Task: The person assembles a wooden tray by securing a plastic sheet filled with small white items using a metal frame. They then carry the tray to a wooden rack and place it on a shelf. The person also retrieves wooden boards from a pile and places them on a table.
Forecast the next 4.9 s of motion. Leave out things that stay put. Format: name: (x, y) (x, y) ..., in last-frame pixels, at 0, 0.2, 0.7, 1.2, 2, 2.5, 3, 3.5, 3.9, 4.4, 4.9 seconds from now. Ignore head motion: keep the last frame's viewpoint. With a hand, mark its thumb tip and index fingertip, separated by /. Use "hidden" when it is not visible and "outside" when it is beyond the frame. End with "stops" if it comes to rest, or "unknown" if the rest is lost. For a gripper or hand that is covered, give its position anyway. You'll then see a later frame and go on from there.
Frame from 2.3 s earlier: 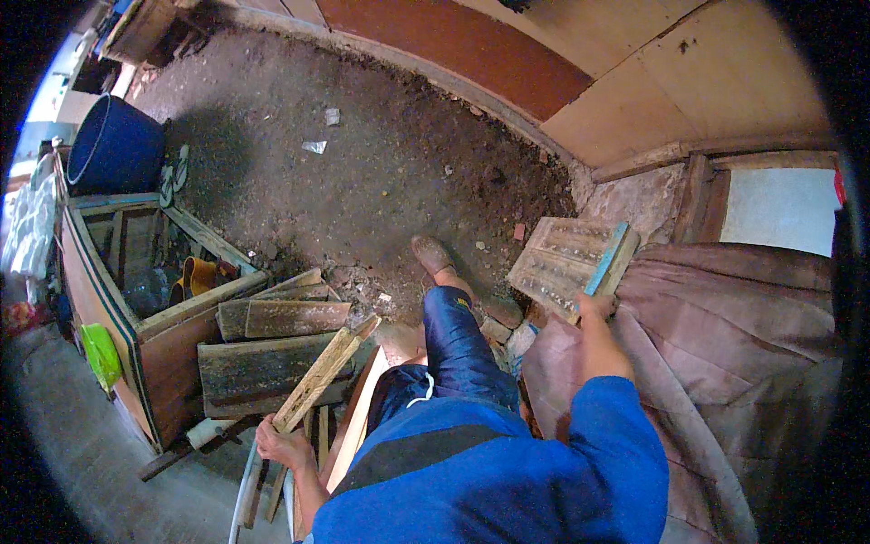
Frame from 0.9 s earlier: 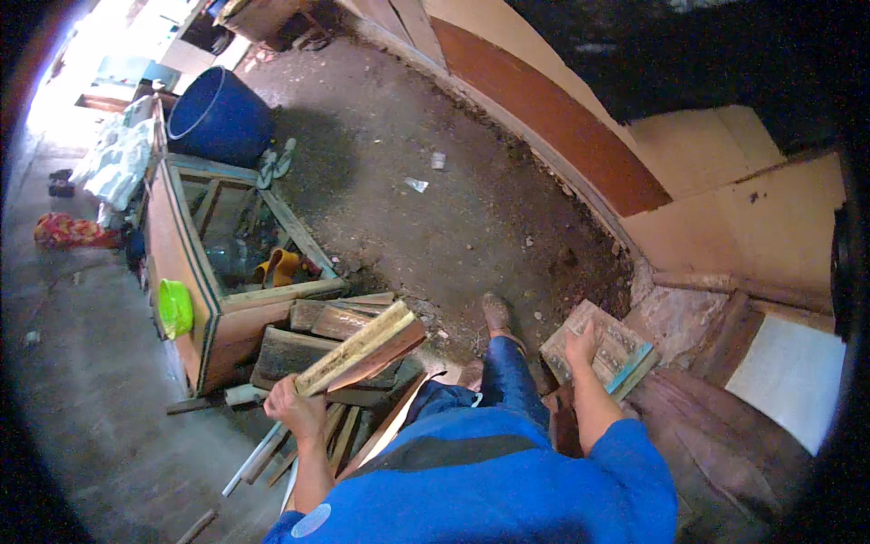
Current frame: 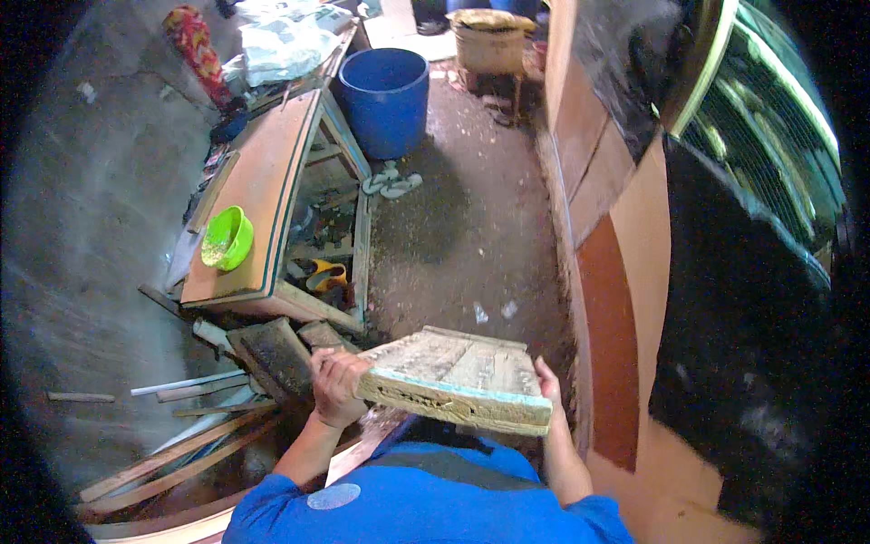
large wooden plank board with blue end batten: (458, 374) (462, 337) (433, 235) (427, 223) (404, 208) (389, 206) (369, 210) (361, 205) (363, 194) (367, 188) (358, 200)
left hand: (369, 379)/(368, 369) (374, 330)/(372, 317) (353, 290)/(313, 265) (367, 316)/(349, 314) (433, 277)/(386, 283) (429, 271)/(390, 282) (402, 282)/(365, 297) (387, 279)/(353, 295) (398, 255)/(361, 280) (395, 251)/(361, 272) (414, 291)/(400, 316)
right hand: (542, 362)/(511, 362) (532, 329)/(516, 328) (504, 236)/(494, 231) (486, 227)/(481, 224) (465, 215)/(466, 214) (449, 208)/(450, 206) (433, 208)/(431, 210) (423, 200)/(423, 207) (435, 183)/(433, 191) (425, 132)/(425, 131) (318, 150)/(307, 141)

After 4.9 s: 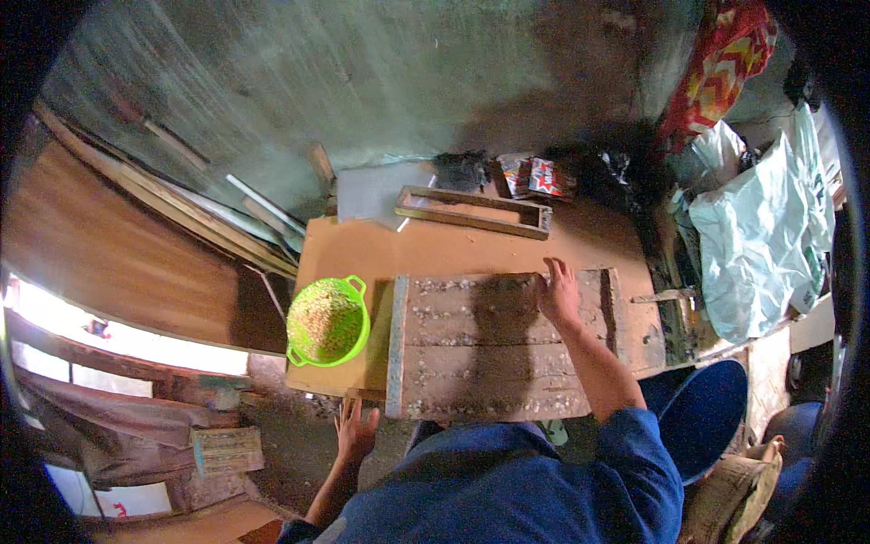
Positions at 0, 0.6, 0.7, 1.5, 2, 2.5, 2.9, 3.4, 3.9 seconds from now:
narrow rectangular mold frame: (473, 212) (469, 213) (480, 203) (502, 313) (499, 312) (502, 317) (509, 320) stops
left hand: (374, 414)/(356, 399) (378, 434)/(357, 420) (392, 416)/(369, 398) (409, 378)/(388, 357) (422, 351)/(400, 325) (423, 350)/(400, 324) (394, 359)/(386, 345) (394, 372)/(397, 352) (406, 381)/(406, 360)
right hand: (536, 277)/(545, 259) (516, 238)/(514, 216) (522, 234)/(518, 217) (562, 327)/(557, 307) (587, 324)/(597, 299) (590, 320)/(596, 301) (592, 300)/(599, 286) (472, 236)/(475, 224) (418, 219)/(424, 205)

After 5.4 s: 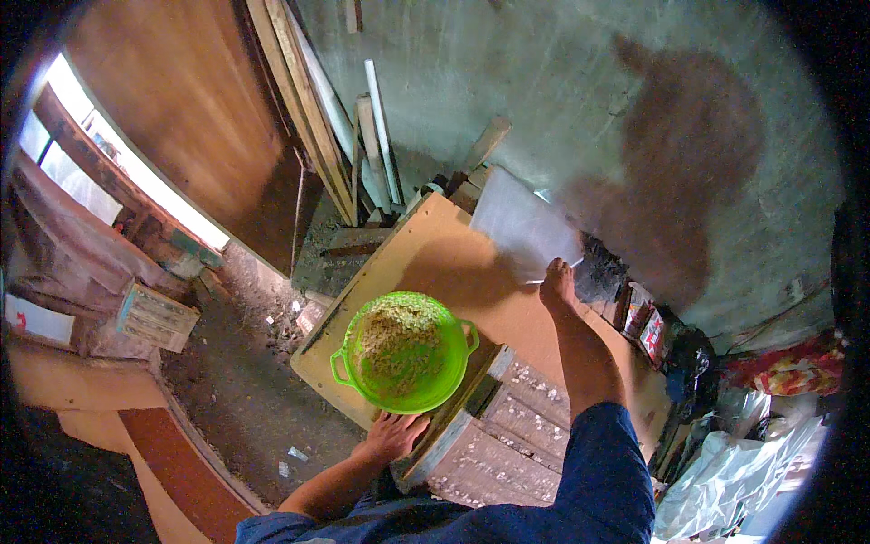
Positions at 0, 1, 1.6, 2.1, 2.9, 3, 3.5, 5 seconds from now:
clear plastic sheet: (525, 227) (526, 245) (534, 244) (611, 290) (531, 540) (530, 540) (559, 506) (555, 514)
left hand: (414, 433)/(428, 420) (411, 436)/(427, 420) (412, 429)/(427, 414) (413, 417)/(425, 404) (515, 526)/(515, 518) (516, 524)/(516, 517) (545, 504)/(540, 500) (541, 494)/(536, 490)
right hand: (551, 272)/(553, 267) (530, 268)/(533, 266) (586, 246)/(587, 247) (686, 299)/(685, 292) (553, 535)/(560, 526) (553, 535)/(563, 525) (553, 520)/(580, 506) (554, 533)/(566, 516)

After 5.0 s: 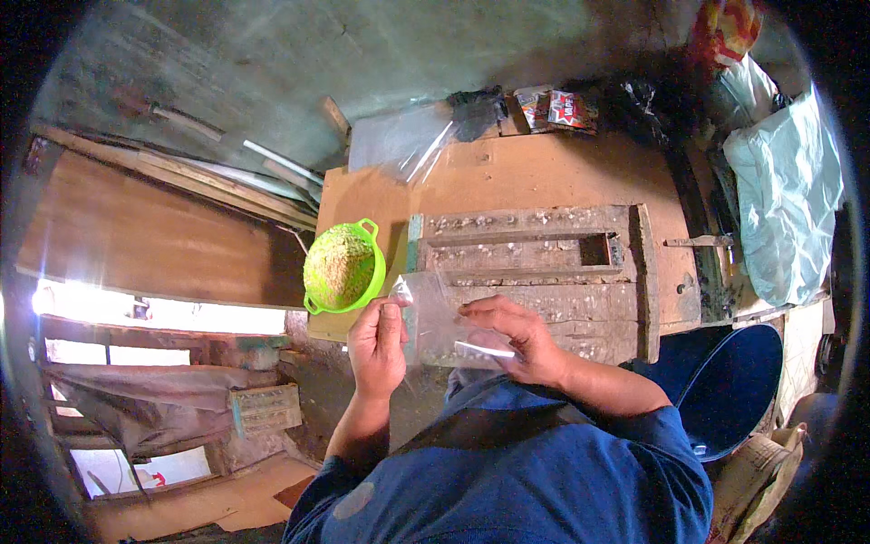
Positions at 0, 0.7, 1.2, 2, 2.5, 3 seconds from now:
clear plastic sheet: (449, 324) (430, 333) (443, 323) (481, 305) (495, 304) (496, 286)
left hand: (390, 303)/(407, 306) (375, 288)/(394, 287) (384, 300)/(399, 302) (491, 316)/(463, 253) (482, 295)/(482, 260) (428, 254)/(430, 247)
right hand: (473, 348)/(464, 322) (466, 352)/(460, 295) (492, 335)/(493, 320) (515, 290)/(503, 273) (526, 299)/(524, 286) (565, 260)/(574, 244)

